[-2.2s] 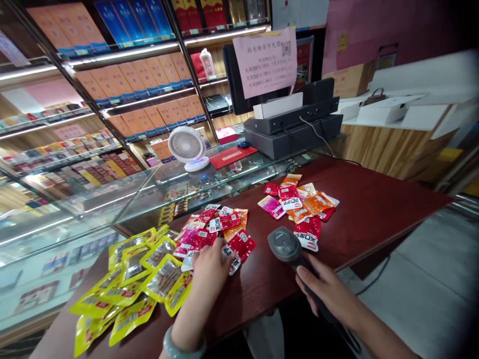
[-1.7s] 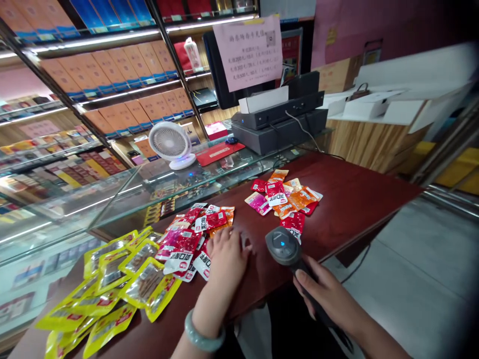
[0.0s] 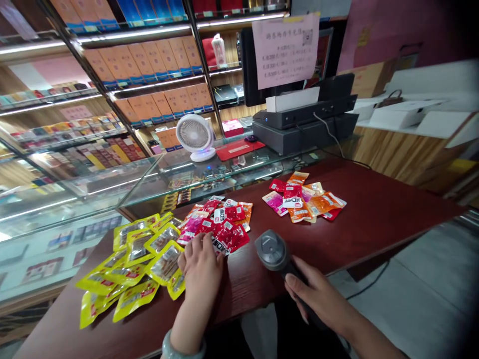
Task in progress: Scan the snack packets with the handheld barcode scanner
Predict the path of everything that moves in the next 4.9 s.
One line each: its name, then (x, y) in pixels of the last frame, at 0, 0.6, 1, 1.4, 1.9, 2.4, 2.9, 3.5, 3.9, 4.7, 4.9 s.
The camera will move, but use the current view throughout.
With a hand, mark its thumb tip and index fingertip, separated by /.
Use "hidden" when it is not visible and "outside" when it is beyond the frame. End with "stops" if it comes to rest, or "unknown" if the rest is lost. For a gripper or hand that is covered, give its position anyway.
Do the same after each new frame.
handheld barcode scanner: (290, 272) (300, 255) (301, 253) (300, 254) (281, 255) (293, 254) (304, 246) (299, 245) (288, 249) (292, 233) (295, 221)
pink snack packet: (275, 202) (275, 202) (278, 203) (267, 206) (251, 213) (233, 217) (218, 220) (218, 220) (218, 220) hidden hidden
red snack packet: (293, 195) (293, 195) (293, 195) (293, 195) (293, 195) (293, 195) (285, 202) (272, 207) (263, 210) hidden hidden
left hand: (219, 251)/(213, 235) (267, 211)/(260, 201) (273, 201)/(264, 198) (257, 198)/(259, 198) (243, 214)/(244, 222) (233, 207)/(228, 197) (278, 197)/(271, 196) (263, 203)/(265, 207) (253, 206)/(255, 211) (264, 198)/(262, 195) (271, 184)/(268, 187)
right hand: (284, 272)/(278, 268) (298, 254)/(290, 254) (297, 251)/(289, 249) (295, 253)/(288, 250) (275, 252)/(274, 256) (289, 253)/(281, 250) (302, 244)/(293, 244) (296, 242)/(288, 240) (284, 247)/(280, 250) (288, 230)/(283, 234) (292, 217)/(285, 220)

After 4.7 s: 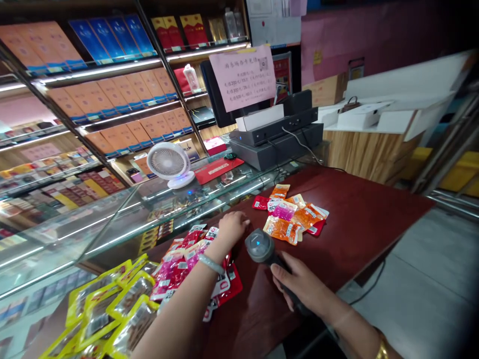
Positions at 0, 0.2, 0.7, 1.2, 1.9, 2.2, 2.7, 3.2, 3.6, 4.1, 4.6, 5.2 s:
handheld barcode scanner: (275, 264) (279, 248) (276, 240) (235, 269) (272, 283) (303, 279) (298, 285) (275, 289) (278, 285) (306, 276) (302, 269) (288, 277)
red snack packet: (261, 202) (262, 203) (251, 207) (215, 235) hidden hidden hidden hidden hidden hidden hidden hidden
orange snack packet: (281, 229) (281, 229) (281, 229) (281, 229) (281, 229) (281, 231) (260, 233) (233, 242) (223, 246) (232, 237) stops
pink snack packet: (283, 209) (283, 209) (283, 209) (283, 209) (283, 209) (283, 209) (283, 209) (283, 209) (283, 209) (283, 209) (266, 243) (221, 254)
left hand: (248, 221)/(246, 217) (254, 204)/(253, 206) (242, 204)/(242, 206) (207, 239)/(210, 239) (231, 242)/(227, 233) (269, 235)/(269, 230) (253, 234)/(251, 233) (224, 245)/(221, 242) (220, 238)/(218, 232) (281, 228)/(264, 223) (270, 253)/(255, 237) (217, 257)/(208, 236)
right hand: (269, 263)/(268, 266) (273, 245)/(269, 247) (271, 235)/(269, 243) (228, 264)/(230, 270) (267, 282)/(265, 283) (299, 277)/(291, 270) (296, 284)/(289, 281) (269, 291)/(267, 291) (274, 286)/(274, 292) (304, 274)/(295, 269) (301, 265)/(291, 260) (282, 275)/(280, 279)

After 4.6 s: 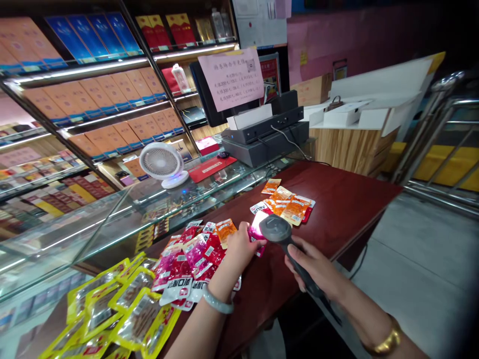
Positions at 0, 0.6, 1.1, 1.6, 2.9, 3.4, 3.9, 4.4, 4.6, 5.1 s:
handheld barcode scanner: (290, 249) (278, 257) (292, 255) (291, 256) (311, 255) (323, 253) (325, 257) (270, 272) (259, 279) (279, 263)
pink snack packet: (258, 230) (217, 244) (213, 244) (213, 244) hidden hidden hidden hidden hidden hidden
red snack packet: (259, 207) (259, 207) (266, 213) (251, 222) (211, 250) (211, 250) (211, 250) hidden hidden hidden
orange snack packet: (295, 210) (295, 210) (295, 210) (295, 210) (295, 210) (295, 210) (280, 208) (241, 228) (207, 241) (197, 251)
left hand: (263, 241)/(249, 229) (214, 248)/(205, 230) (268, 214)/(254, 206) (250, 221)/(239, 212) (280, 220)/(273, 215) (291, 213)/(277, 208) (277, 214)/(271, 210) (232, 236)/(228, 232) (204, 247)/(198, 240) (242, 231)/(237, 220)
right hand: (288, 245)/(281, 244) (273, 255)/(271, 260) (289, 252)/(282, 248) (289, 254)/(283, 251) (308, 253)/(298, 251) (320, 249)/(310, 245) (322, 255)/(314, 253) (266, 274)/(266, 277) (254, 280)/(255, 283) (275, 264)/(273, 267)

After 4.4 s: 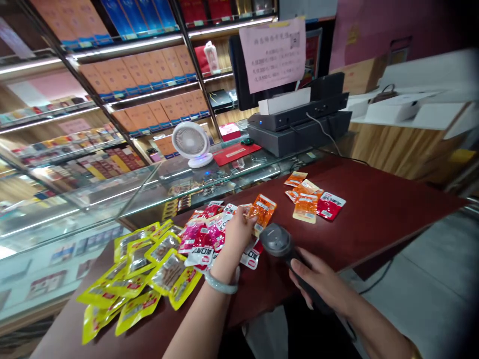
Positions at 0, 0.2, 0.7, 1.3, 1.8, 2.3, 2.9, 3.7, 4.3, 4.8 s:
handheld barcode scanner: (291, 258) (279, 262) (301, 252) (345, 249) (309, 255) (257, 254) (323, 227) (322, 228) (275, 242) (296, 215)
orange snack packet: (262, 212) (229, 219) (218, 226) (218, 226) (218, 226) hidden hidden hidden hidden hidden
orange snack packet: (306, 206) (306, 206) (306, 206) (302, 201) (274, 207) (224, 222) (222, 224) (222, 224) hidden hidden
orange snack packet: (295, 194) (295, 194) (295, 194) (295, 194) (295, 194) (295, 194) (297, 192) (280, 206) (243, 219) hidden
left hand: (252, 219)/(248, 215) (225, 224)/(220, 217) (263, 216)/(258, 205) (300, 205)/(290, 200) (267, 212)/(261, 206) (221, 226)/(212, 216) (291, 197)/(286, 190) (273, 213)/(272, 199) (232, 231)/(232, 220) (269, 202)/(272, 198)
right hand: (288, 258)/(285, 263) (275, 262)/(273, 265) (298, 251)/(293, 255) (344, 244)/(332, 244) (306, 251)/(301, 259) (253, 254)/(251, 259) (321, 220)/(310, 224) (321, 222)/(312, 224) (272, 239)/(270, 246) (293, 210)/(289, 217)

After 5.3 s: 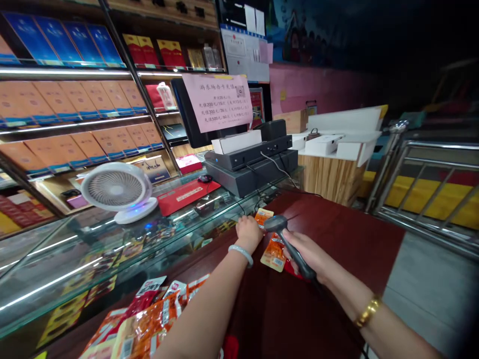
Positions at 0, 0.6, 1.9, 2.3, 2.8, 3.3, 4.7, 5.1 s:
handheld barcode scanner: (287, 241) (283, 295) (334, 335) (339, 329) (334, 343) outside outside outside
orange snack packet: (262, 217) (240, 268) (256, 353) stops
orange snack packet: (274, 253) (274, 253) (274, 253) (282, 248) (272, 259) (238, 299) hidden (240, 317)
red snack packet: (290, 267) (290, 267) (290, 267) (290, 267) (290, 267) (290, 267) (272, 287) (211, 321)
left hand: (263, 230)/(252, 222) (230, 284)/(226, 267) (271, 259)/(263, 257) (281, 253)/(263, 247) (261, 261)/(257, 258) (226, 298)/(220, 290) (260, 287)/(255, 283) (200, 323)/(193, 313)
right hand: (281, 228)/(286, 244) (281, 284)/(276, 296) (330, 316)/(317, 323) (337, 311)/(321, 317) (333, 328)/(318, 334) outside outside outside

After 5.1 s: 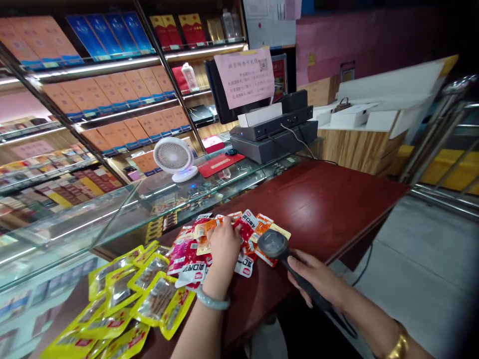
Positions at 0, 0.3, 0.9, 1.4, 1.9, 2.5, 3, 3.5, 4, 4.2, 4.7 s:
handheld barcode scanner: (289, 262) (288, 264) (293, 266) (294, 266) (294, 266) (293, 269) (294, 260) (288, 235) (291, 236) (291, 237) (288, 240)
red snack packet: (244, 227) (238, 231) hidden hidden hidden (248, 239) (256, 219) (264, 202) (270, 199) stops
orange snack packet: hidden hidden hidden hidden hidden hidden hidden hidden (265, 224) (264, 222) (250, 206)
left hand: (237, 227)/(232, 223) (233, 232)/(229, 222) (257, 238)/(256, 231) (261, 243)/(258, 234) (262, 243)/(258, 236) (251, 236)/(240, 225) (247, 215)/(245, 216) (254, 205)/(255, 205) (261, 217)/(260, 209) (266, 225)/(254, 221) (245, 203)/(244, 201)
right hand: (286, 255)/(280, 262) (285, 260)/(280, 264) (295, 256)/(294, 271) (292, 258)/(296, 276) (294, 257)/(299, 279) (293, 257)/(295, 273) (293, 252)/(287, 259) (286, 224)/(284, 236) (292, 225)/(281, 229) (291, 225)/(281, 229) (289, 231)/(280, 237)

